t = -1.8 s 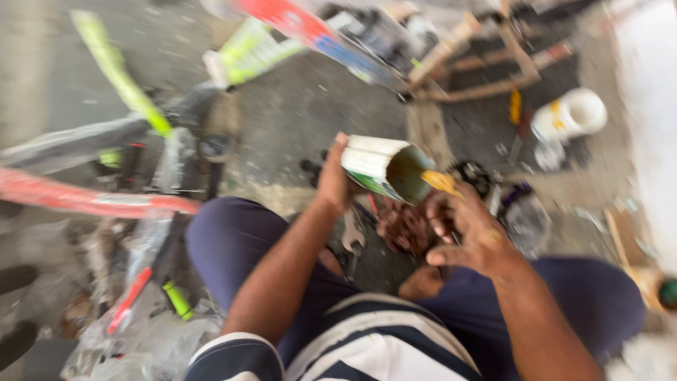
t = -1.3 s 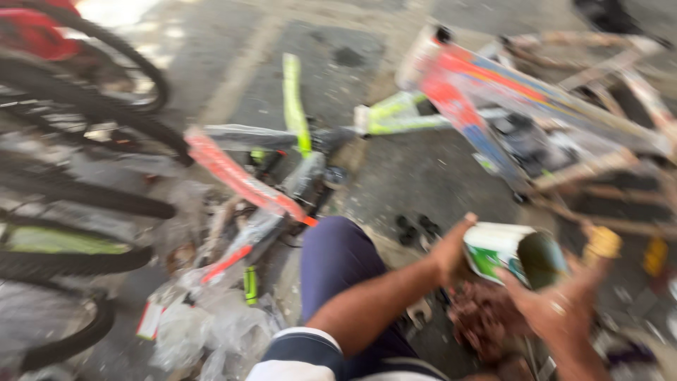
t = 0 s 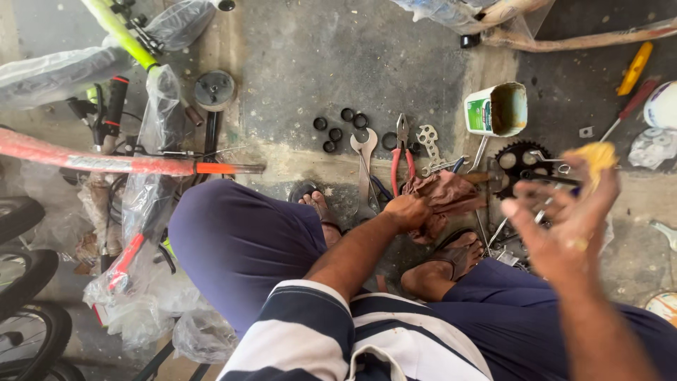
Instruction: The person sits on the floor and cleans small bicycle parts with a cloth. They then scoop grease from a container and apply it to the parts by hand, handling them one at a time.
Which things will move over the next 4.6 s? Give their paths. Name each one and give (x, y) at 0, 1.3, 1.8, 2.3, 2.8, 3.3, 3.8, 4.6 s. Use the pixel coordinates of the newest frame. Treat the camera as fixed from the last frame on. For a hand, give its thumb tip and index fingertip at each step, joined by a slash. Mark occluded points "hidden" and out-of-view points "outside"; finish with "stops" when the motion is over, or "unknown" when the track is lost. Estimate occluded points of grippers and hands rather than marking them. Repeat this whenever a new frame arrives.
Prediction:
brown cloth rag: (446, 199) (435, 210) stops
black bearing cup: (319, 124) (323, 118) (468, 190) (423, 333) (415, 334) (418, 338) (418, 306) (425, 296)
left hand: (424, 214)/(423, 213) (322, 129)/(317, 110) (453, 199)/(467, 161) (418, 297)/(442, 255) (413, 295)/(446, 252) (416, 294)/(446, 269) (417, 275)/(437, 243) (424, 268)/(434, 232)
right hand: (508, 203)/(596, 152) (657, 206)/(584, 150) (676, 299)/(598, 193) outside/(517, 299) outside (397, 380)/(506, 340) (384, 339)/(461, 339) (371, 332)/(456, 332)

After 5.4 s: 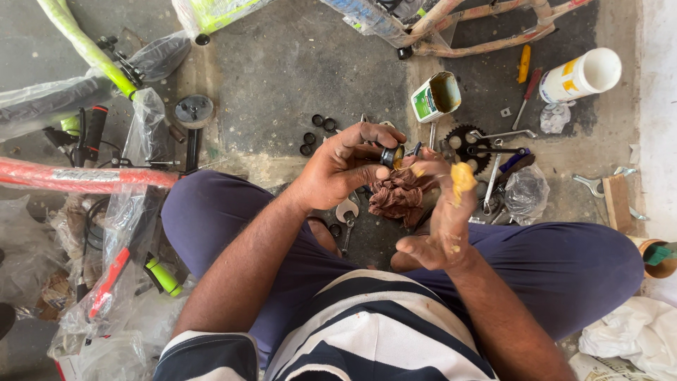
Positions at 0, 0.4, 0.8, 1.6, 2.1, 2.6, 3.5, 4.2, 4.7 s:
black bearing cup: (391, 158) (393, 161) (392, 158) (391, 154) (386, 154) (385, 155) (388, 159) (375, 134) (406, 174)
left hand: (387, 173)/(392, 147) (386, 174)/(392, 155) (388, 173)/(389, 145) (389, 172)/(390, 144) (385, 170)/(386, 143) (385, 173)/(386, 144) (386, 175)/(391, 151) (380, 149)/(377, 123) (410, 188)/(403, 162)
right hand: (394, 247)/(456, 170) (374, 243)/(433, 166) (374, 237)/(448, 179) (396, 229)/(480, 156) (375, 242)/(436, 167) (416, 236)/(481, 149) (383, 251)/(440, 158) (371, 225)/(436, 148) (414, 154)/(428, 97)

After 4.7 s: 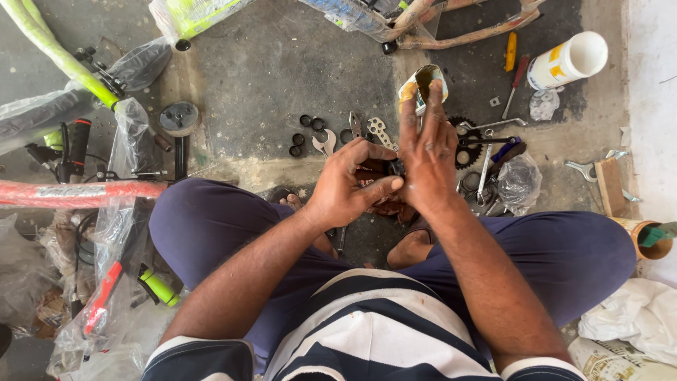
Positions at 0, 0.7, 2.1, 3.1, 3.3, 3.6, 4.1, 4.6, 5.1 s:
black bearing cup: (396, 168) (380, 152) (376, 141) (382, 154) (383, 155) (384, 157) (385, 158) (381, 157) (379, 149)
left hand: (400, 183)/(391, 157) (391, 158)/(376, 143) (387, 152)/(371, 138) (375, 168)/(386, 137) (375, 167)/(387, 137) (375, 169)/(390, 140) (374, 172)/(388, 145) (372, 170)/(381, 147) (371, 164)/(381, 135)
right hand: (403, 147)/(413, 90) (398, 154)/(403, 98) (383, 154)/(419, 94) (392, 208)/(415, 155) (389, 205)/(409, 161) (401, 215)/(448, 166) (380, 223)/(431, 151) (385, 217)/(432, 149) (465, 210)/(458, 130)

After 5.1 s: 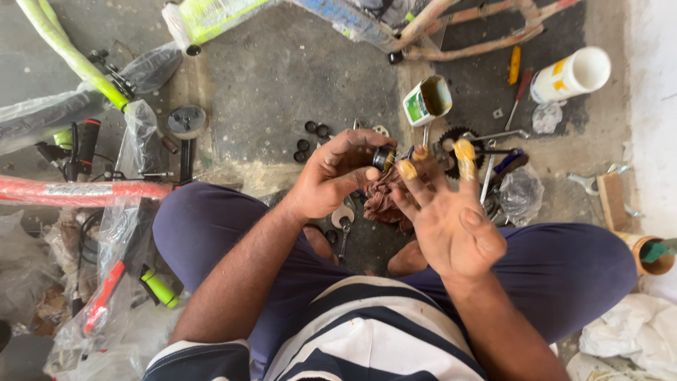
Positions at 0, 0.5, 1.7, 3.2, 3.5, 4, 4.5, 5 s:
black bearing cup: (383, 159) (371, 167) (364, 158) (376, 164) (337, 114) (283, 150) (285, 139) (285, 139)
black bearing cup: (303, 145) (303, 145) (303, 145) (303, 145) (303, 145) (303, 145) (303, 145) (325, 122)
left hand: (375, 173)/(385, 146) (363, 154)/(384, 149) (367, 161)/(382, 143) (360, 147)/(389, 153) (343, 129)/(336, 95) (295, 156)/(283, 147) (316, 149)/(311, 134) (335, 122)/(330, 109)
right hand: (465, 221)/(460, 143) (397, 218)/(435, 156) (441, 214)/(434, 141) (455, 245)/(510, 156) (502, 180)/(588, 109) (488, 145)/(506, 98) (555, 108)/(511, 81) (564, 125)/(524, 88)

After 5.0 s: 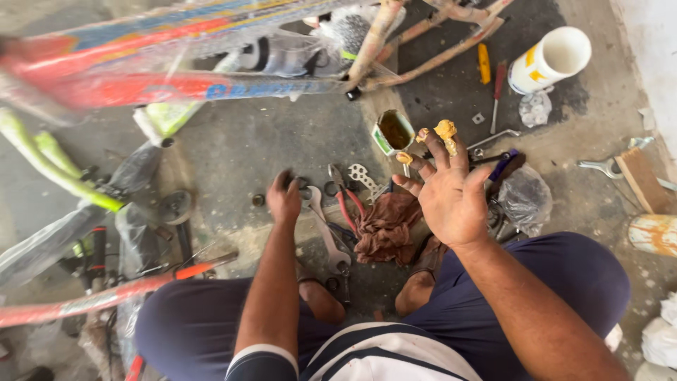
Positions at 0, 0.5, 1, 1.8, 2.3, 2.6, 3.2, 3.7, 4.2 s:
black bearing cup: (287, 180) (306, 233) (325, 247) (322, 240) (309, 233) (321, 238) (323, 250) (327, 245) (327, 238)
left hand: (296, 176)/(289, 165) (296, 256)/(295, 226) (319, 274)/(317, 245) (316, 260)/(317, 239) (302, 253)/(302, 232) (314, 259)/(314, 236) (313, 276)/(314, 244) (318, 271)/(320, 239) (312, 260)/(318, 231)
right hand: (490, 171)/(445, 129) (426, 341)/(422, 225) (313, 353)/(319, 323) (350, 357)/(372, 247) (388, 366)/(360, 251) (383, 378)/(362, 251) outside/(376, 245) (447, 352)/(404, 225) outside/(367, 317)

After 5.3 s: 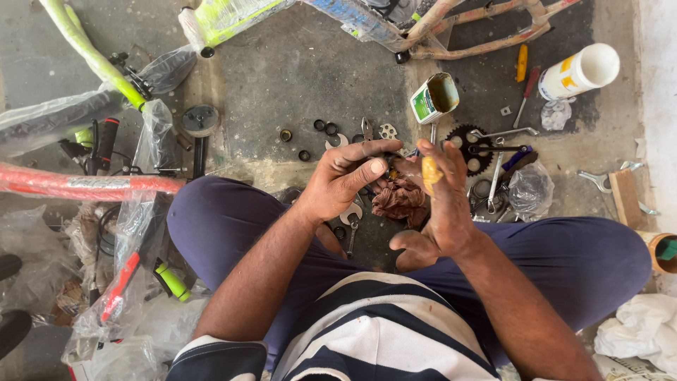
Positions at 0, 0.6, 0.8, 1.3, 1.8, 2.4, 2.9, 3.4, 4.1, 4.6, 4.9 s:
black bearing cup: (387, 166) (389, 167) (389, 167) (391, 166) (386, 165) (386, 161) (380, 153) (384, 158) (392, 161) (391, 161) (390, 153)
left hand: (381, 165)/(396, 146) (382, 187)/(389, 153) (383, 185)/(390, 152) (381, 177)/(388, 162) (379, 178)/(383, 153) (379, 176)/(381, 149) (375, 171)/(375, 146) (378, 173)/(379, 147) (381, 170)/(382, 137) stops
right hand: (392, 247)/(435, 162) (455, 215)/(449, 147) (401, 247)/(451, 166) (386, 236)/(435, 157) (370, 234)/(405, 168) (438, 217)/(444, 144) (383, 229)/(433, 161) (416, 226)/(431, 149) (396, 237)/(443, 147) (430, 237)/(459, 148) (415, 243)/(438, 154)

